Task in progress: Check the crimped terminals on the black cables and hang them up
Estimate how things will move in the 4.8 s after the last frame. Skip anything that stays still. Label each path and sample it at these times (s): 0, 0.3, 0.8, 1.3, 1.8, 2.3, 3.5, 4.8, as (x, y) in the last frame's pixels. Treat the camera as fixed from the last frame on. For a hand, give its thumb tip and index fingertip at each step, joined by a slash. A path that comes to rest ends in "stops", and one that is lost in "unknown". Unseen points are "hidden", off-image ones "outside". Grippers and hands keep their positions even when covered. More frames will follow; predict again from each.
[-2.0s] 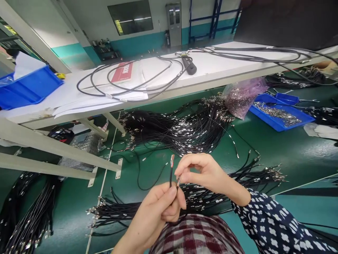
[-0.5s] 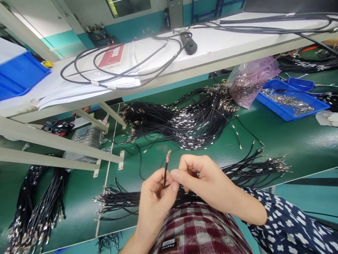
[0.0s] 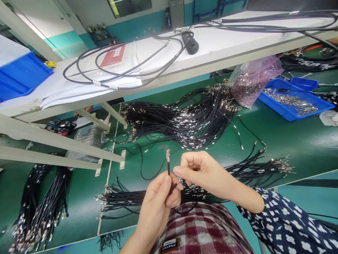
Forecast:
black cable with crimped terminals: (170, 181) (177, 179) (179, 195) (175, 190) (177, 197) (174, 194) (172, 198) (171, 197)
left hand: (170, 173)/(181, 189) (175, 180)/(186, 201) (180, 183)/(183, 196) (176, 180)/(175, 198) (178, 188)/(178, 196) (172, 182)/(178, 193) (174, 189)/(172, 204) (156, 177)/(163, 177)
right hand: (173, 170)/(187, 178) (174, 154)/(179, 165) (168, 171)/(185, 184) (166, 176)/(181, 190) (168, 171)/(182, 185) (172, 170)/(181, 179) (169, 181)/(183, 190) (188, 157)/(191, 168)

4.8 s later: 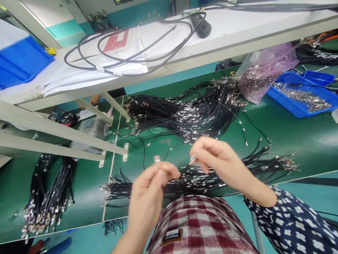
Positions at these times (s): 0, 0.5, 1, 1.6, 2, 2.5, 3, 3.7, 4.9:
black cable with crimped terminals: (177, 189) (193, 176) hidden hidden hidden hidden hidden hidden hidden
black cable with crimped terminals: hidden hidden hidden hidden hidden hidden (191, 133) (190, 170) (195, 221)
left hand: (161, 169)/(167, 169) (82, 183)/(86, 189) (150, 162)/(149, 165) (182, 158)/(180, 161) (184, 161)/(184, 165) (184, 161)/(184, 165) (181, 151)/(184, 154) (163, 156)/(168, 160) (179, 176)/(188, 181)

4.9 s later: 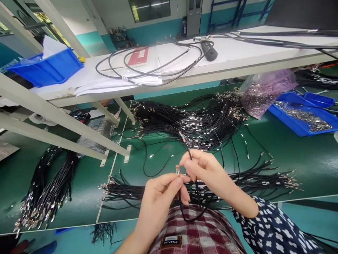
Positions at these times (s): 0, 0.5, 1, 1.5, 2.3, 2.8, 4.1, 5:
black cable with crimped terminals: (194, 217) (194, 213) (196, 199) (188, 203) (193, 225) (193, 227) (195, 226) (181, 156)
left hand: (182, 176)/(190, 182) (185, 182)/(192, 186) (181, 181)/(188, 186) (159, 162)/(167, 172) (173, 158)/(165, 175) (175, 159)/(165, 176) (179, 168)/(175, 173) (178, 158)/(183, 169)
right hand: (183, 161)/(187, 169) (180, 163)/(190, 179) (179, 162)/(190, 178) (179, 167)/(175, 179) (180, 189)/(180, 214) (180, 189)/(180, 213) (184, 186)/(185, 210) (190, 148)/(187, 159)

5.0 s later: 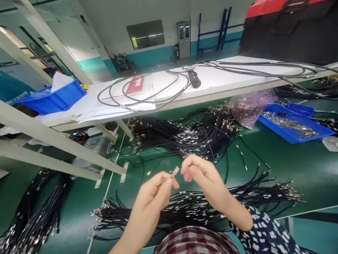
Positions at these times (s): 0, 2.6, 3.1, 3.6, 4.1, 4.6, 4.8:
black cable with crimped terminals: (174, 176) hidden hidden (104, 197) (164, 184) (162, 199) (162, 202)
black cable with crimped terminals: hidden hidden (177, 167) (165, 200) (172, 215) (178, 230) (178, 231)
right hand: (181, 168)/(180, 178) (194, 148)/(192, 150) (175, 154)/(174, 157) (165, 189)/(162, 202) (172, 219)/(165, 237) (182, 167)/(183, 176) (182, 173)/(184, 180)

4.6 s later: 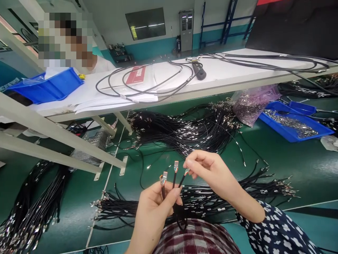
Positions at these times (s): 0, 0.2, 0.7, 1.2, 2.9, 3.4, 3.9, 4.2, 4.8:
black cable with crimped terminals: (163, 192) (163, 195) (163, 199) (164, 199) (182, 210) (170, 216) hidden hidden hidden
black cable with crimped terminals: (181, 222) (180, 223) (184, 221) (184, 222) (193, 220) (175, 213) hidden hidden hidden
left hand: (180, 185)/(178, 193) (180, 188)/(178, 197) (179, 196)/(176, 197) (179, 194)/(177, 196) (177, 201)/(188, 182) unknown
right hand: (185, 160)/(186, 170) (185, 166)/(186, 173) (184, 169)/(185, 177) (182, 173)/(185, 180) (181, 170)/(186, 181) (292, 148)/(296, 159) (278, 173)/(283, 174) (232, 166)/(234, 164) (194, 156)/(195, 155)

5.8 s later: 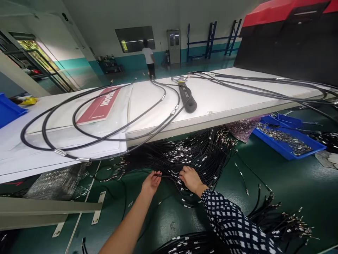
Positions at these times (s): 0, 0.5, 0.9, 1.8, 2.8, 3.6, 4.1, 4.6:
black cable with crimped terminals: (170, 175) outside outside outside outside hidden hidden hidden
left hand: (155, 169)/(157, 170) (141, 215)/(149, 219) outside outside outside outside outside outside
right hand: (179, 176)/(180, 175) outside/(205, 248) (180, 235)/(178, 250) outside outside outside outside outside

